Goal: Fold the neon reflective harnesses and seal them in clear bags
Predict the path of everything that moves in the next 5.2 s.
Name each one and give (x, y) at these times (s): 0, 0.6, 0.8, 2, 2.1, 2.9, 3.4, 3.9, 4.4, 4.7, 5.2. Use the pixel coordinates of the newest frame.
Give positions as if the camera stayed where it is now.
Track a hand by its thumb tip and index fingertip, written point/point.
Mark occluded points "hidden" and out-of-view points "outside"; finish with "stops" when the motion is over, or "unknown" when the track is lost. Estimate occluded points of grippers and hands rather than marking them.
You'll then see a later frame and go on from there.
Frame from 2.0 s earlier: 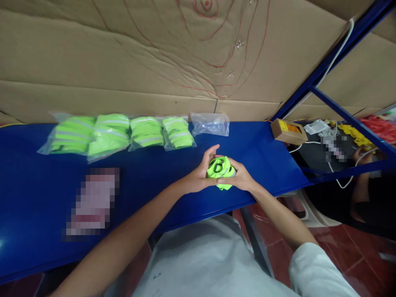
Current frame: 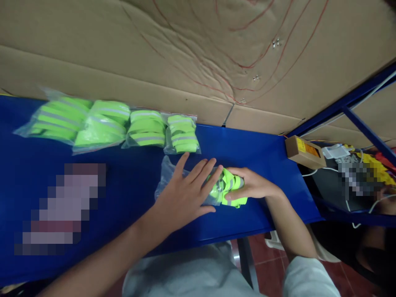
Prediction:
rolled neon reflective harness: (229, 188) (222, 195) (222, 196) (216, 187) (216, 189) (213, 184) (213, 183) (208, 183) (188, 184) (191, 181) (193, 181)
small clear zip bag: (189, 181) (183, 187) (183, 188) (174, 182) (175, 182) (171, 187) (172, 183) (176, 181) (179, 181) (182, 178) (186, 179)
left hand: (213, 204)/(222, 170) (216, 210)/(218, 174) (217, 211)/(219, 175) (208, 192)/(213, 165) (209, 194)/(216, 168) (210, 191)/(211, 161) (211, 190)/(206, 165) (214, 187)/(210, 161) (214, 186)/(213, 163) (208, 192)/(221, 164) (212, 188)/(218, 165)
right hand: (226, 202)/(218, 182) (217, 205)/(217, 191) (219, 203)/(221, 194) (219, 184)/(222, 168) (214, 186)/(217, 173) (213, 186)/(214, 167) (213, 179)/(224, 168) (213, 185)/(212, 170) (211, 192)/(207, 178) (218, 185)/(221, 172) (215, 190)/(214, 188)

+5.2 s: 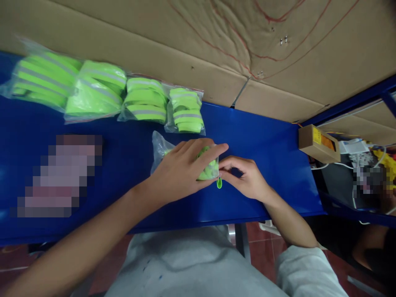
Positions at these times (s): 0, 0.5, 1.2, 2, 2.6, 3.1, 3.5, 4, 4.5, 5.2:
rolled neon reflective harness: (195, 163) (184, 162) (202, 178) (201, 194) (205, 191) (209, 192) (209, 194) (212, 197) (216, 203) (214, 199)
small clear zip bag: (187, 160) (186, 161) (198, 174) (201, 185) (204, 185) (208, 186) (209, 188) (212, 192) (214, 199) (214, 194)
left hand: (215, 172)/(224, 148) (216, 172)/(234, 155) (215, 182)/(214, 161) (207, 171)/(205, 162) (195, 153)/(201, 159) (200, 156)/(208, 158) (202, 157)/(210, 161) (207, 163)/(214, 163) (212, 169)/(217, 169) (205, 166)/(212, 171)
right hand: (219, 175)/(217, 172) (220, 176)/(203, 164) (224, 173)/(210, 158) (220, 168)/(224, 169) (230, 157)/(231, 160) (228, 156)/(231, 158) (226, 159)/(229, 163) (222, 166)/(223, 167) (220, 170)/(220, 169) (223, 165)/(223, 163)

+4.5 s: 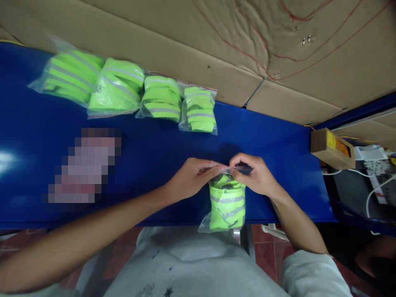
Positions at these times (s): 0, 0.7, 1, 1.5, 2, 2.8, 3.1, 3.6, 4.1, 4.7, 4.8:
rolled neon reflective harness: (227, 203) (226, 199) (224, 196) (228, 199) (227, 206) (222, 192) (221, 190) (251, 139) (238, 129) (233, 121) (235, 118)
small clear zip bag: (226, 199) (226, 194) (223, 192) (227, 196) (225, 204) (220, 188) (220, 186) (251, 136) (236, 127) (233, 120) (236, 117)
wide-strap neon reflective harness: (117, 87) (117, 87) (117, 87) (117, 87) (117, 87) (117, 87) (117, 87) (117, 87) (117, 87) (111, 72) (129, 62)
large clear zip bag: (116, 88) (116, 88) (116, 88) (116, 88) (116, 88) (116, 88) (116, 88) (116, 88) (116, 88) (111, 74) (127, 64)
left hand: (225, 169)/(229, 169) (219, 166)/(224, 171) (216, 159)/(222, 162) (217, 167)/(217, 168) (220, 173)/(219, 175) (211, 158)/(212, 161) (209, 153)/(211, 157) (211, 168)/(222, 156) (170, 130)/(181, 123) (120, 70)/(100, 38) (129, 65)/(116, 26)
right hand: (232, 171)/(231, 170) (236, 166)/(235, 163) (240, 165)/(237, 163) (229, 174)/(229, 168) (225, 175)/(223, 175) (239, 168)/(236, 167) (245, 163)/(241, 161) (266, 119)/(268, 124) (241, 139)/(242, 130) (236, 150)/(235, 132) (235, 154)/(236, 134)

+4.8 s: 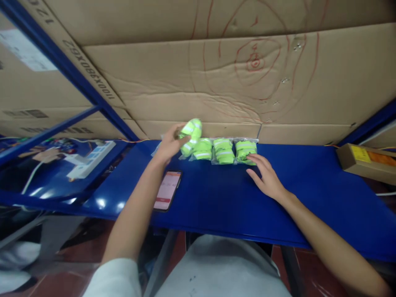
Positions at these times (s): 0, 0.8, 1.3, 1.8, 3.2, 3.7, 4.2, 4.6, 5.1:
wide-strap neon reflective harness: (191, 136) (245, 177) (244, 180) (244, 174) (244, 174) (245, 187) (241, 181) (242, 185) (240, 188)
large clear zip bag: (190, 137) (244, 179) (241, 180) (242, 176) (244, 173) (248, 182) (242, 177) (244, 181) (243, 183)
left hand: (191, 137)/(187, 126) (235, 193)/(235, 173) (233, 182)/(229, 186) (236, 191)/(230, 192) (236, 188)/(228, 193) (242, 212)/(237, 170) (236, 199)/(235, 169) (237, 202)/(240, 173) (239, 208)/(243, 177)
right hand: (248, 171)/(246, 158) (257, 161)/(254, 163) (257, 172)/(253, 174) (234, 194)/(237, 194) (254, 176)/(253, 180) (255, 166)/(257, 175) (254, 183)/(248, 171) (255, 190)/(248, 178) (246, 193)/(242, 183)

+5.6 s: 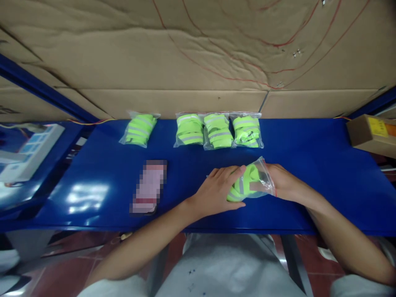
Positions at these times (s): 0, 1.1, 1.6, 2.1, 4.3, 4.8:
wide-strap neon reflective harness: (243, 182) (260, 151) (265, 145) (252, 164) (233, 168) (239, 165)
large clear zip bag: (249, 181) (236, 164) (156, 119) (156, 128) stops
left hand: (242, 206)/(246, 168) (223, 182)/(228, 151) (156, 120)/(140, 99) (237, 160)/(229, 141) unknown
right hand: (250, 191)/(248, 183) (270, 150)/(266, 145) (276, 140)/(270, 139) (259, 158)/(254, 154) (248, 181)/(235, 172) (244, 182)/(252, 145)

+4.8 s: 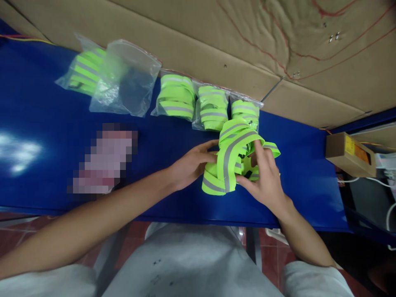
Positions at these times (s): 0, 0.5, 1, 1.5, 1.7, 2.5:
wide-strap neon reflective harness: (232, 157) (227, 173) (223, 172) (225, 174) (226, 174) (230, 173)
left hand: (222, 161)/(230, 144) (234, 178)/(236, 165) (231, 174)/(234, 169) (209, 162)/(213, 173) (193, 141)/(205, 147) (224, 172)/(238, 155)
right hand: (233, 177)/(255, 138) (222, 193)/(232, 153) (239, 185)/(224, 173) (259, 180)/(254, 170) unknown

